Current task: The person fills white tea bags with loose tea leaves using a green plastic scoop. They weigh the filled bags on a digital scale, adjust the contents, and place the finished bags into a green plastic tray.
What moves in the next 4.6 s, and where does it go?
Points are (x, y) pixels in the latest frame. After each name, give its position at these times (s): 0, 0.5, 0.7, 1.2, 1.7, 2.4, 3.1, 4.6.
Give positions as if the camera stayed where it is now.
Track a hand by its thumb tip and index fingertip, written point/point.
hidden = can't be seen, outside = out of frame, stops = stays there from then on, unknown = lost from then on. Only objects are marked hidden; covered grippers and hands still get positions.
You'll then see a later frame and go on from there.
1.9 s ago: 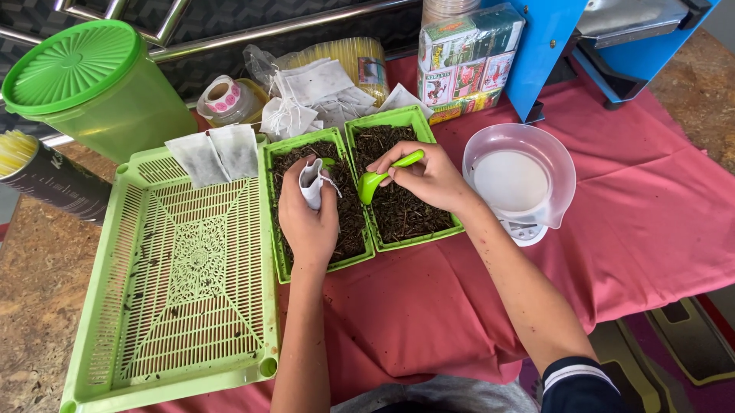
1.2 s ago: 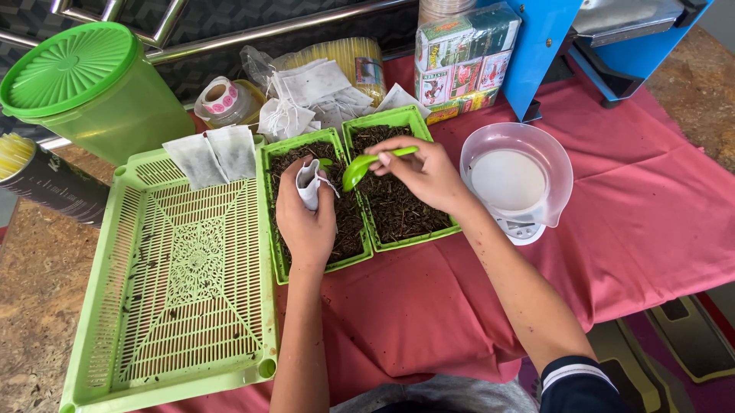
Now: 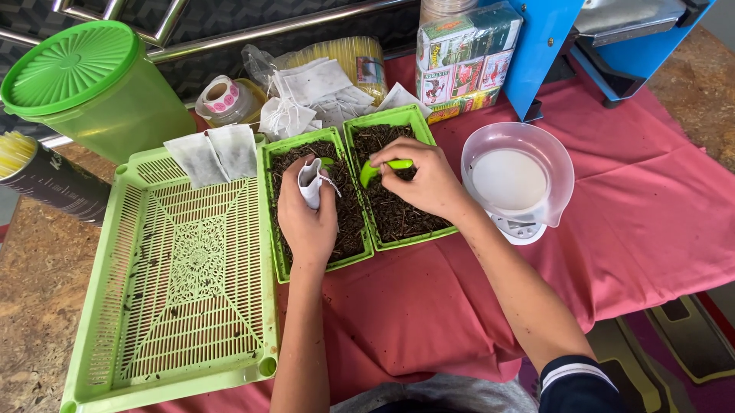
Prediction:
green plastic scoop: (380, 168) (377, 166) (377, 165) (376, 164) (394, 141) (395, 144) (407, 135) (410, 156)
white drawstring tea bag: (310, 185) (311, 184) (312, 184) (312, 184) (312, 185) (312, 186) (311, 186) (344, 188)
left hand: (322, 174)/(310, 158) (323, 174)/(312, 158) (324, 174)/(312, 157) (324, 174)/(312, 159) (323, 174)/(312, 159) (324, 175)/(311, 160) (324, 175)/(311, 160) (356, 193)/(344, 167)
right hand: (384, 169)/(371, 166) (381, 167)/(370, 164) (383, 163)/(372, 159) (381, 164)/(372, 160) (394, 147)/(388, 129) (397, 144)/(394, 147) (399, 141)/(404, 134) (439, 126)/(432, 134)

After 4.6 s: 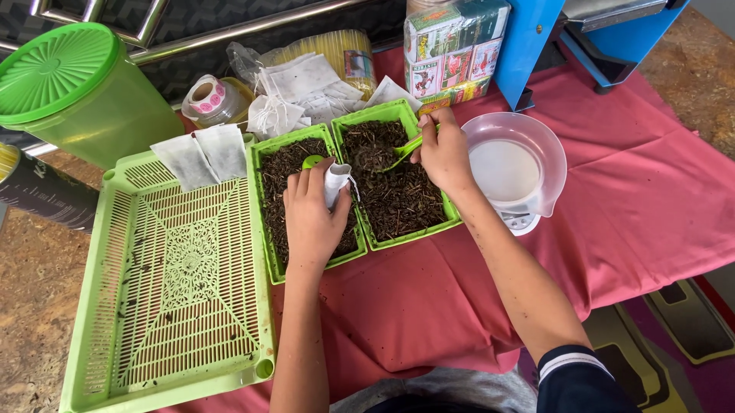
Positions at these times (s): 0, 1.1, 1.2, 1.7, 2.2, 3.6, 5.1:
green plastic scoop: (401, 150) (395, 155) (392, 157) (383, 161) (362, 162) (386, 150) (386, 150)
white drawstring tea bag: (334, 185) (344, 187) (345, 188) (348, 192) (342, 189) (321, 182) (341, 167)
left hand: (346, 189)/(333, 163) (353, 199)/(342, 165) (354, 202)/(343, 165) (358, 204)/(345, 170) (358, 197)/(338, 165) (332, 181)/(319, 157) (342, 179)/(333, 173)
right hand: (429, 119)/(422, 127) (413, 114)/(404, 124) (408, 118)/(399, 127) (391, 130)/(385, 137) (361, 153)/(357, 151) (387, 132)/(389, 96) (351, 178)/(346, 159)

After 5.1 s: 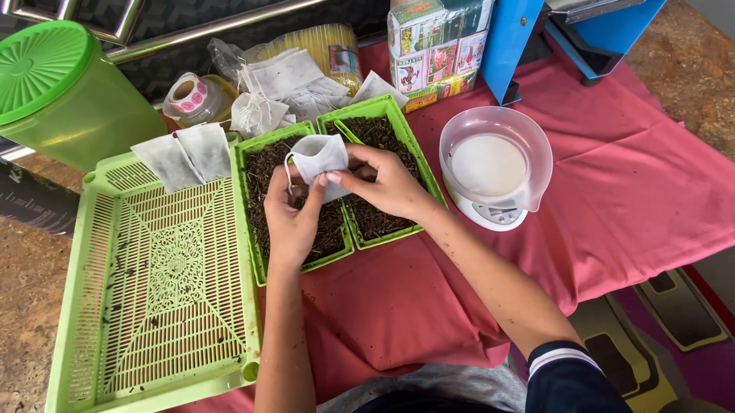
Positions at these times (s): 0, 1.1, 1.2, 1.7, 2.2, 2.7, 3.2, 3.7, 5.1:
white drawstring tea bag: (323, 166) (316, 188) (318, 183) (322, 145) (318, 137) (323, 140) (325, 142) (328, 160) (311, 165)
left hand: (323, 179)/(315, 173) (301, 173)/(306, 178) (301, 171)/(307, 174) (316, 174)/(309, 163) (317, 174)/(310, 163) (319, 176)/(316, 163) (323, 178)/(298, 149) (330, 179)/(321, 163) (304, 172)/(298, 168)
right hand: (332, 178)/(327, 159) (326, 200)/(320, 188) (325, 195)/(320, 176) (334, 170)/(335, 165) (338, 171)/(335, 154) (348, 159)/(338, 143) (339, 168)/(331, 156) (342, 163)/(337, 153) (324, 192)/(334, 159)

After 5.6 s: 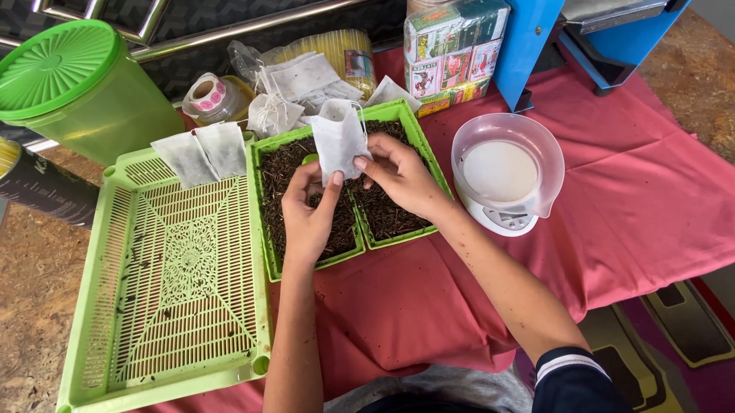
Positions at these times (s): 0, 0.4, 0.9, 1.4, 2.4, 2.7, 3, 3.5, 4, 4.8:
white drawstring tea bag: (340, 141) (334, 142) (339, 136) (333, 135) (343, 149) (344, 165) (353, 172) (363, 176) (366, 176) (362, 172)
left hand: (340, 176)/(332, 163) (334, 173)/(331, 167) (332, 174)/(331, 170) (325, 174)/(328, 170) (337, 181)/(332, 171) (332, 190)/(318, 173) (356, 198)/(350, 169) (367, 198)/(361, 171) (368, 198)/(366, 176) (365, 194)/(359, 171)
right hand: (357, 163)/(350, 153) (354, 173)/(350, 163) (353, 167)/(349, 158) (358, 167)/(353, 164) (351, 180)/(348, 157) (394, 255)/(387, 232) (527, 267)/(520, 247) (519, 260)/(523, 234) (517, 261)/(521, 253) (531, 256)/(530, 264)

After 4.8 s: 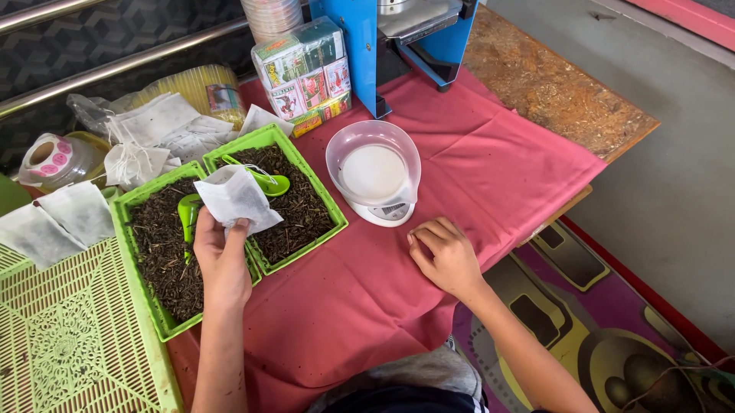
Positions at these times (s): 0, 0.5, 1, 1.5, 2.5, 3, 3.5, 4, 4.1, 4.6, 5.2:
white drawstring tea bag: (237, 200) (321, 187) (358, 134) (358, 130) (358, 130) (358, 130) (357, 131) (334, 95) (312, 96) (191, 197) (207, 189)
left hand: (245, 221)/(232, 200) (318, 214)/(309, 191) (362, 156)/(346, 141) (303, 120)/(299, 118) (310, 126)/(306, 123) (313, 129)/(308, 126) (331, 126)/(324, 127) (323, 95)/(319, 93) (293, 95)/(292, 96) (154, 194)/(151, 191) (205, 203)/(199, 196)
right hand: (411, 237)/(414, 244) (401, 225)/(406, 203) (362, 129)/(363, 109) (432, 106)/(431, 110) (439, 109)/(432, 111) (436, 109)/(430, 111) (435, 110)/(428, 112) (456, 97)/(449, 96) (454, 124)/(440, 117) (223, 225)/(215, 218) (238, 194)/(231, 195)

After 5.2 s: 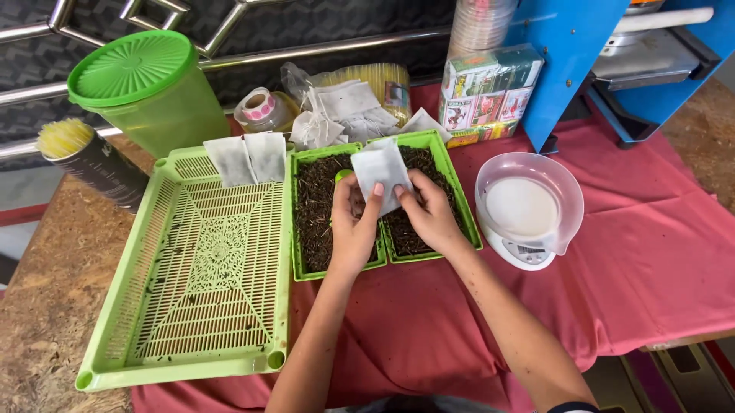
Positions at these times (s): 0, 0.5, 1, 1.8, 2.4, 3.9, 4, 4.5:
white drawstring tea bag: (381, 176) (396, 176) (400, 172) (387, 159) (398, 159) (403, 154) (411, 154) (411, 154)
left hand: (378, 187)/(372, 179) (393, 194)/(387, 189) (403, 203)/(394, 203) (382, 189)/(377, 180) (370, 191)/(386, 182) (390, 193)/(384, 180) (401, 199)/(396, 180) (399, 195)/(389, 168)
right hand: (399, 188)/(393, 186) (403, 179)/(399, 177) (413, 172)/(408, 167) (401, 181)/(409, 161) (410, 181)/(399, 163) (404, 178)/(407, 160) stops

